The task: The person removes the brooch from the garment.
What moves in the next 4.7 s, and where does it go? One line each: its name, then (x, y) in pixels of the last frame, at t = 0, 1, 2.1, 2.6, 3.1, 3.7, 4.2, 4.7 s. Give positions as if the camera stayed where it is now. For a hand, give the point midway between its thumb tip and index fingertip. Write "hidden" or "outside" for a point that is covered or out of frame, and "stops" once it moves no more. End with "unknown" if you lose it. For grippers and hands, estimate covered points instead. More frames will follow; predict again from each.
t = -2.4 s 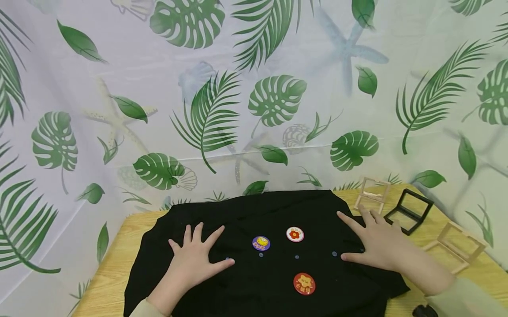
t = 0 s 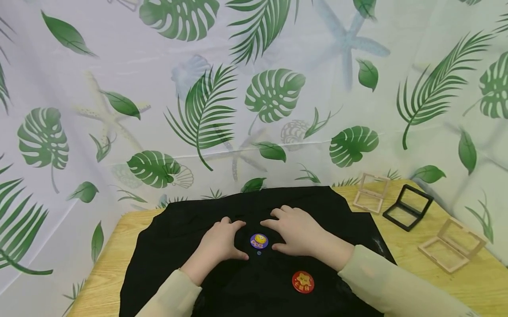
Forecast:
right hand: (275, 228) (269, 234) (268, 237) (267, 237) (266, 237) (266, 235) (266, 233) (265, 229)

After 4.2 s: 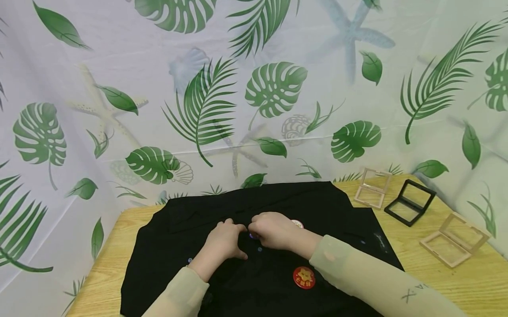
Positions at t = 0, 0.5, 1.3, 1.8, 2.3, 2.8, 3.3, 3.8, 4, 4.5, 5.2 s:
round purple and yellow brooch: (253, 235) (254, 232) (256, 231) (255, 230) (255, 228) (256, 228) (256, 228) (256, 227) (258, 227) (260, 226) (261, 224)
left hand: (255, 237) (256, 237) (256, 238) (255, 237) (252, 228) (257, 224) (259, 223) stops
right hand: (267, 230) (266, 225) (267, 223) (267, 222) (266, 220) (268, 220) stops

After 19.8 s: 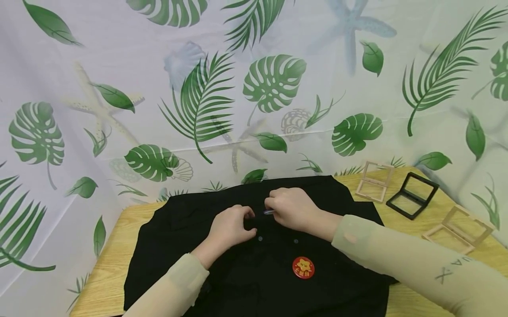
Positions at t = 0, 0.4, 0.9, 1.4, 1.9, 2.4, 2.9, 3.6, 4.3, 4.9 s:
round purple and yellow brooch: (269, 212) (275, 211) (285, 211) (297, 207) (310, 199) (324, 194) (338, 190) (354, 185) (364, 185) (365, 185)
left hand: (263, 219) (260, 223) (258, 229) stops
right hand: (279, 205) (285, 204) (294, 204) (306, 200) (319, 193) (332, 188) (343, 185) (357, 184) (366, 183) (366, 181)

